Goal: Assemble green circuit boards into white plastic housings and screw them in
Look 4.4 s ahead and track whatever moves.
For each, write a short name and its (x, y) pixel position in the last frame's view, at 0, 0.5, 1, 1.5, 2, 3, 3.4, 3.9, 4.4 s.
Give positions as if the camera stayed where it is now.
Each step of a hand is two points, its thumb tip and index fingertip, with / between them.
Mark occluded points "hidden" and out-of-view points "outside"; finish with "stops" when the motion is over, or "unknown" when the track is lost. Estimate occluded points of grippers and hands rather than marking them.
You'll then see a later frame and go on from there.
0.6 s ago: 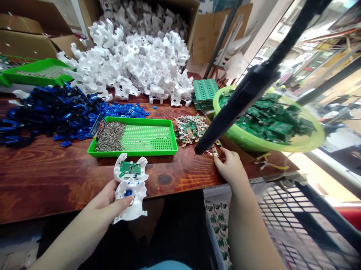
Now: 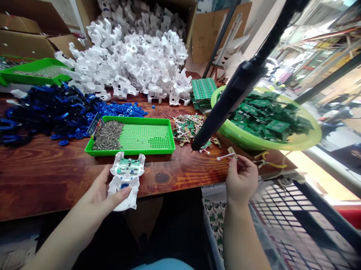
small green circuit board with wire: (232, 153) (169, 198) (136, 216) (126, 239) (123, 228) (127, 234) (111, 251) (112, 252) (113, 248)
right hand: (232, 160)/(236, 157) (179, 205)/(176, 200) (147, 236)/(136, 230) (145, 244)/(137, 229) (135, 234)/(134, 222) (137, 235)/(131, 234) (119, 251)/(127, 246) (119, 254)/(128, 245) (123, 252)/(112, 237)

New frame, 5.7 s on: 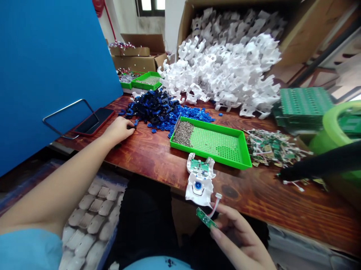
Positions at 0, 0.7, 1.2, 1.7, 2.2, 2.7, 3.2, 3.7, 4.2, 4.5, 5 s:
small green circuit board with wire: (206, 219) (204, 218) (209, 216) (209, 217) (208, 217) (207, 218) (207, 226) (204, 224) (202, 212) (200, 210) (199, 208)
black and blue plastic insert: hidden (129, 118) (194, 204) (201, 220) (200, 217) (201, 218) (202, 224) (199, 222) (199, 217) stops
left hand: (135, 128)/(133, 126) (134, 122)/(133, 114) (189, 208)/(199, 184) (207, 229)/(203, 207) (204, 223)/(212, 209) (204, 222)/(212, 208) (196, 228)/(218, 210) (192, 230)/(215, 213) (196, 214)/(206, 202) (194, 210)/(202, 201) (195, 208)/(200, 201)
right hand: (214, 226)/(213, 206) (212, 226)/(211, 206) (219, 228)/(222, 222) (221, 229)/(219, 219) (222, 230)/(220, 222) (223, 235)/(216, 226) (225, 243)/(215, 231) (222, 242)/(214, 228) (216, 227)/(208, 217) (214, 224)/(208, 216) (211, 222)/(206, 217)

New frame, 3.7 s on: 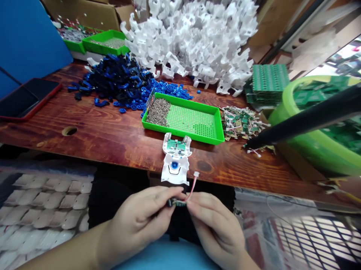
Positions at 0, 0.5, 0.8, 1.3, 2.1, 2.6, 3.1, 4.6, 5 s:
small green circuit board with wire: (178, 202) (176, 192) (174, 190) (173, 189) (175, 192) (176, 194) (178, 193) (178, 163) (177, 167)
black and blue plastic insert: (173, 202) (173, 198) (172, 198) (172, 197) (173, 199) (174, 200) (176, 202) (178, 166) (177, 172)
left hand: (167, 210)/(188, 192) (170, 195)/(180, 181) (169, 191)/(176, 181) (169, 189)/(174, 181) (174, 195)/(179, 184) (175, 199)/(181, 184) (172, 195)/(177, 184) (169, 182)/(167, 165) (181, 176)/(179, 163)
right hand: (196, 214)/(186, 206) (190, 203)/(182, 196) (188, 200)/(182, 195) (185, 199)/(180, 195) (184, 207)/(180, 188) (184, 206)/(175, 193) (185, 209)/(186, 189) (181, 177)/(184, 161) (183, 179)/(181, 165)

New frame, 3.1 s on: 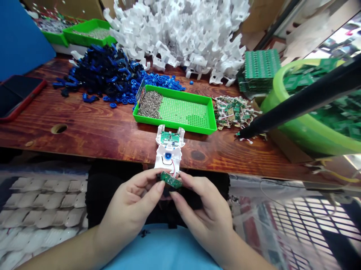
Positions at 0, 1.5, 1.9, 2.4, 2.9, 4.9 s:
white plastic housing with circuit board: (169, 150) (168, 149) (170, 151) (163, 156) (160, 167) (169, 163)
small green circuit board with wire: (171, 181) (172, 153) (171, 157) (164, 163) (160, 175) (168, 168)
black and blue plastic insert: (169, 188) (172, 156) (171, 162) (166, 168) (161, 179) (168, 171)
left hand: (165, 183)/(170, 172) (162, 171)/(161, 157) (175, 165)/(173, 154) (170, 167)/(168, 156) (166, 177)/(167, 165) (180, 172)/(181, 168)
right hand: (178, 195)/(178, 176) (174, 166)/(177, 151) (177, 168)/(174, 155) (172, 174)/(166, 162) (180, 178)/(182, 162) unknown

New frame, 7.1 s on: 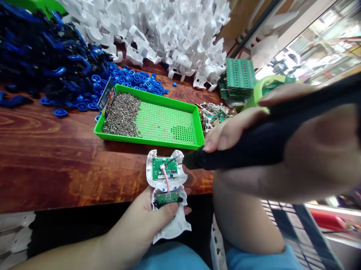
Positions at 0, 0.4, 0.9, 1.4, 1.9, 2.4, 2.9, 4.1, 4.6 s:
black electric screwdriver: hidden (261, 136) (258, 136) (280, 130) (267, 53) (261, 59) hidden hidden (275, 49)
left hand: (182, 200)/(180, 188) (182, 199)/(182, 186) (183, 205)/(182, 189) (183, 203)/(182, 193) (182, 209)/(183, 193) (182, 207)/(181, 193) (184, 205)/(183, 190) (185, 212)/(188, 189) (182, 203)/(182, 186)

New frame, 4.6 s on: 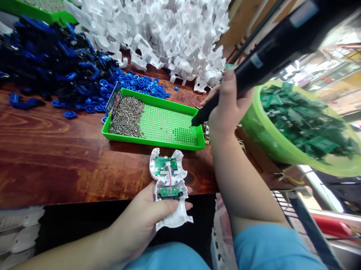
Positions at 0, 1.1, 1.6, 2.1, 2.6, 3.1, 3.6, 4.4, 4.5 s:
black electric screwdriver: (265, 62) (274, 79) (277, 93) (281, 110) (287, 131) (258, 67) (263, 70) (235, 89) (235, 89)
right hand: (228, 75)/(227, 80) (263, 68)/(256, 78) unknown

